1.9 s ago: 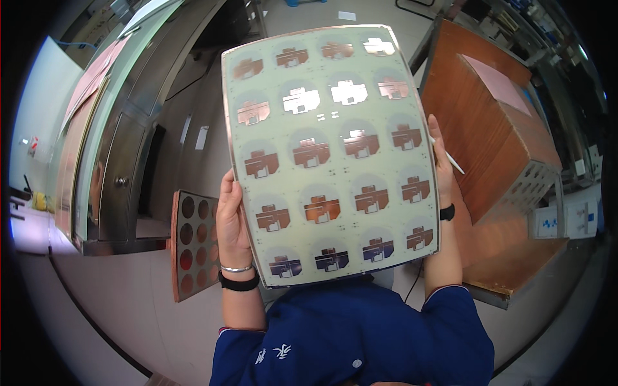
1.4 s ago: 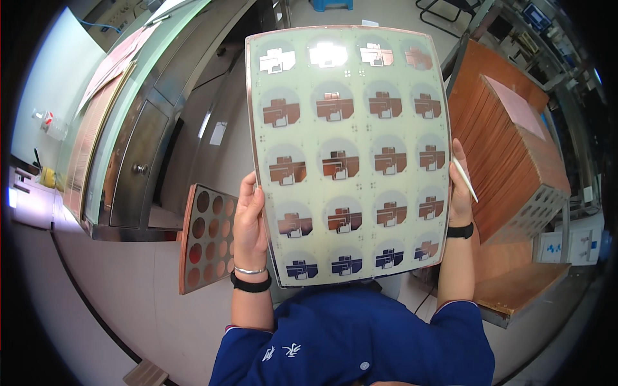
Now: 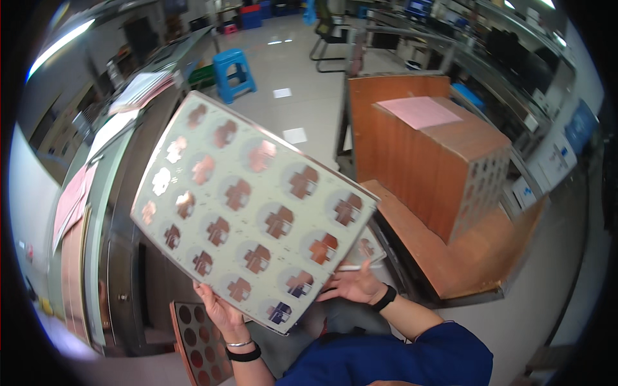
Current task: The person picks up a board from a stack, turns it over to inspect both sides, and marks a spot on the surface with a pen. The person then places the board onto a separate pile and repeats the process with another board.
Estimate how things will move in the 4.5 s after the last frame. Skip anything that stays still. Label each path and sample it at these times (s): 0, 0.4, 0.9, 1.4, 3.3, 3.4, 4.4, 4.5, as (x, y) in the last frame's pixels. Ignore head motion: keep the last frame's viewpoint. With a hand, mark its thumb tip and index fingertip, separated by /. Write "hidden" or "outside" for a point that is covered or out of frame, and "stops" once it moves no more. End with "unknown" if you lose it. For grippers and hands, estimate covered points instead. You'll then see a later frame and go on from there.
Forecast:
green circuit board with copper pads: (246, 214) (310, 186) (532, 189) (492, 206) (480, 188) stops
green circuit board with copper pads: (362, 251) (362, 251) (362, 251) (362, 251) (277, 242) (276, 245) (251, 248) (252, 249)
white pen: (390, 243) (396, 261) (491, 250) (474, 233) (407, 218) (411, 216) (399, 232) (398, 232)
left hand: (202, 286)/(198, 273) (217, 269)/(214, 248) (215, 288)/(216, 276) (204, 295)/(206, 285) (212, 294)/(216, 285) (208, 295)/(212, 286) (214, 291)/(216, 275) (214, 290)/(217, 275)
right hand: (359, 264)/(323, 263) (372, 252)/(356, 236) (496, 225)/(502, 216) (477, 224)/(489, 217) (391, 212)/(386, 203) (397, 211)/(388, 202) (381, 219)/(372, 215) (380, 220)/(372, 216)

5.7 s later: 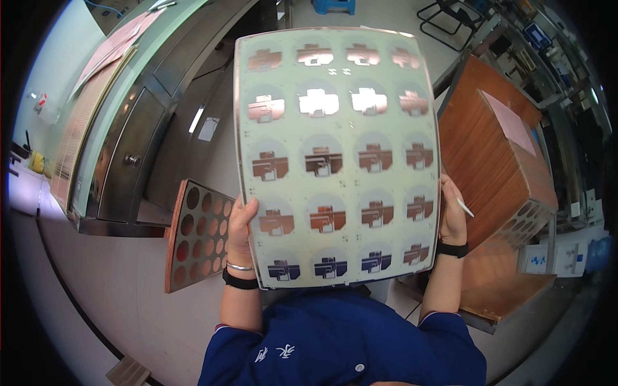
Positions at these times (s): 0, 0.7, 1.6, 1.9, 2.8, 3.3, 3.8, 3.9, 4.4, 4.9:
green circuit board with copper pads: (344, 159) (353, 170) (365, 164) (359, 166) (362, 164) (362, 162) (360, 156) (361, 158) (368, 158) (368, 153)
white pen: (463, 206) (464, 204) (473, 194) (463, 193) (471, 191) (467, 189) (468, 188) (468, 188) (468, 192) (468, 201)
left hand: (254, 199)/(265, 181) (231, 168)/(248, 162) (257, 174)/(269, 150) (263, 173)/(270, 151) (264, 178)/(265, 153) (259, 178)/(259, 155) (256, 186)/(254, 160) (257, 188)/(253, 160) (261, 197)/(259, 165) (263, 204)/(260, 173)
right hand: (450, 180)/(432, 176) (456, 175)/(442, 165) (466, 165)/(454, 152) (447, 160)/(439, 144) (462, 171)/(466, 154) (457, 170)/(458, 153) (457, 176)/(462, 160) (457, 178)/(464, 161) (456, 179)/(463, 164) (453, 188)/(464, 175)

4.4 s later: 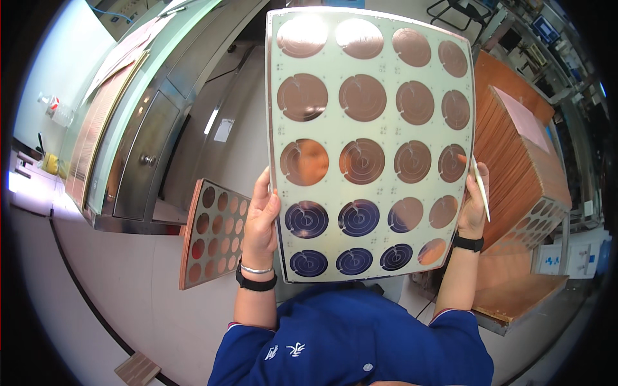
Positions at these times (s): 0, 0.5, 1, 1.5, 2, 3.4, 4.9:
green circuit board with copper pads: (380, 156) (384, 149) (394, 155) (369, 114) (347, 142) (355, 173) (399, 180)
white pen: (481, 190) (481, 200) (483, 199) (486, 207) (505, 222) (496, 215) hidden
left hand: (275, 195)/(273, 164) (277, 202)/(274, 172) (264, 189)/(277, 163) (272, 189)/(270, 172) (245, 195)/(247, 179) (219, 199)/(231, 194) (251, 193)/(266, 178)
right hand: (469, 177)/(476, 161) (467, 186)/(477, 172) (473, 170)/(463, 156) (479, 175)/(470, 161) (499, 191)/(490, 172) (483, 191)/(472, 187) (486, 175)/(468, 154)

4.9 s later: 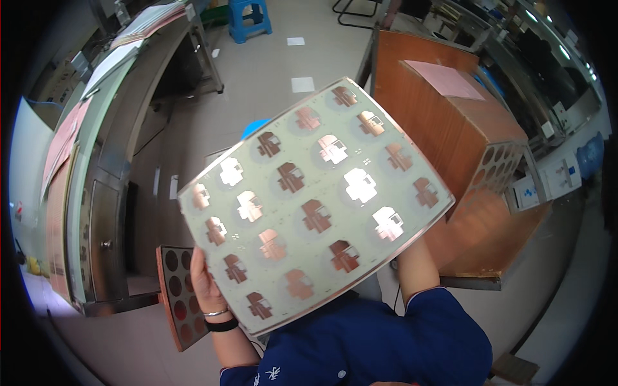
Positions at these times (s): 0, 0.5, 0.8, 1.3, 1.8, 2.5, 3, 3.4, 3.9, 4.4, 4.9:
green circuit board with copper pads: (309, 198) (293, 136) (370, 116) (537, 195) (503, 202) (498, 173) stops
green circuit board with copper pads: (296, 187) (296, 187) (296, 187) (296, 187) (296, 187) (296, 187) (295, 187) (293, 192) (296, 206) (295, 228) (292, 215)
white pen: hidden (401, 230) (466, 222) (565, 252) (524, 215) (475, 181) (389, 199) (409, 194) (421, 197) (431, 163) (437, 188)
left hand: (199, 248)/(207, 230) (237, 226)/(231, 205) (278, 228)/(283, 209) (192, 235)/(194, 225) (189, 248)/(190, 239) (202, 242)/(203, 235) (213, 226)/(217, 222) (210, 237)/(213, 229) (194, 249)/(197, 246) (181, 254)/(177, 248) (183, 244)/(186, 227)
right hand: (412, 153)/(388, 139) (390, 204)/(367, 184) (448, 200)/(444, 178) (557, 228)/(560, 217) (528, 189)/(527, 185) (471, 171)/(487, 163) (384, 184)/(385, 171) (397, 181)/(390, 176) (406, 178)/(397, 174) (435, 172)/(430, 160) (416, 173)/(399, 168)

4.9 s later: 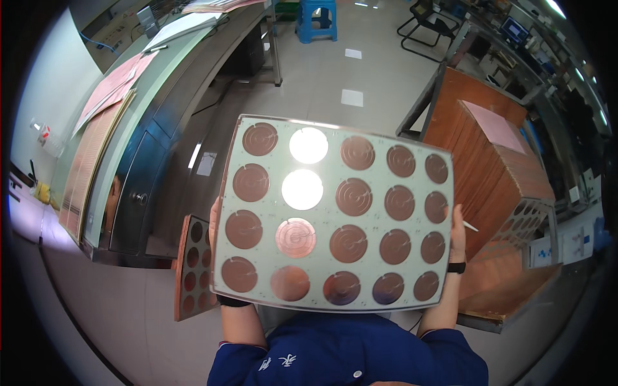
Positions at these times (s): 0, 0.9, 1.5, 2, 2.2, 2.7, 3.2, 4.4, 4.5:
green circuit board with copper pads: (340, 218) (338, 179) (374, 171) (345, 163) (343, 162) (334, 200) (346, 208) (546, 175) (560, 199)
white pen: (469, 226) (457, 227) (458, 218) (422, 232) (423, 232) (470, 207) (471, 213) (521, 300) (524, 302)
left hand: (223, 218)/(229, 203) (262, 218)/(263, 199) (240, 219)/(265, 201) (232, 232)/(255, 211) (251, 229)/(259, 214) (219, 225)/(225, 216) (232, 222)/(226, 209) (237, 220)/(241, 206) (236, 220)/(240, 206)
right hand: (454, 207)/(440, 200) (447, 207)/(432, 199) (449, 190)/(439, 181) (412, 208)/(409, 193) (412, 211)/(407, 200) (461, 196)/(456, 191) (465, 191)/(457, 174) (542, 271)/(546, 257) (546, 279)/(549, 267)

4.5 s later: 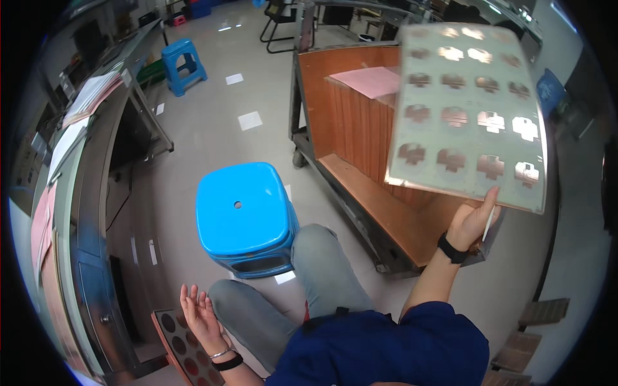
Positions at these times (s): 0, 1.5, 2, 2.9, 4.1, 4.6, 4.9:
green circuit board with copper pads: (469, 110) (434, 179) (434, 179) hidden hidden hidden hidden
stack of circuit boards: (183, 350) (188, 349) (197, 353) (185, 320) (205, 273) (229, 235) (232, 238)
white pen: (488, 224) (346, 186) (208, 338) hidden (221, 206) (310, 184) (332, 179)
left hand: (185, 299)/(182, 285) outside (224, 381)/(219, 382) (196, 330)/(201, 324) (217, 344)/(227, 341) (188, 311)/(200, 317) (185, 308)/(194, 311)
right hand: (498, 191)/(496, 177) (342, 184)/(330, 167) (209, 347)/(212, 348) (175, 301)/(183, 302) (217, 237)/(217, 233) (299, 189)/(295, 197) (323, 169)/(315, 176)

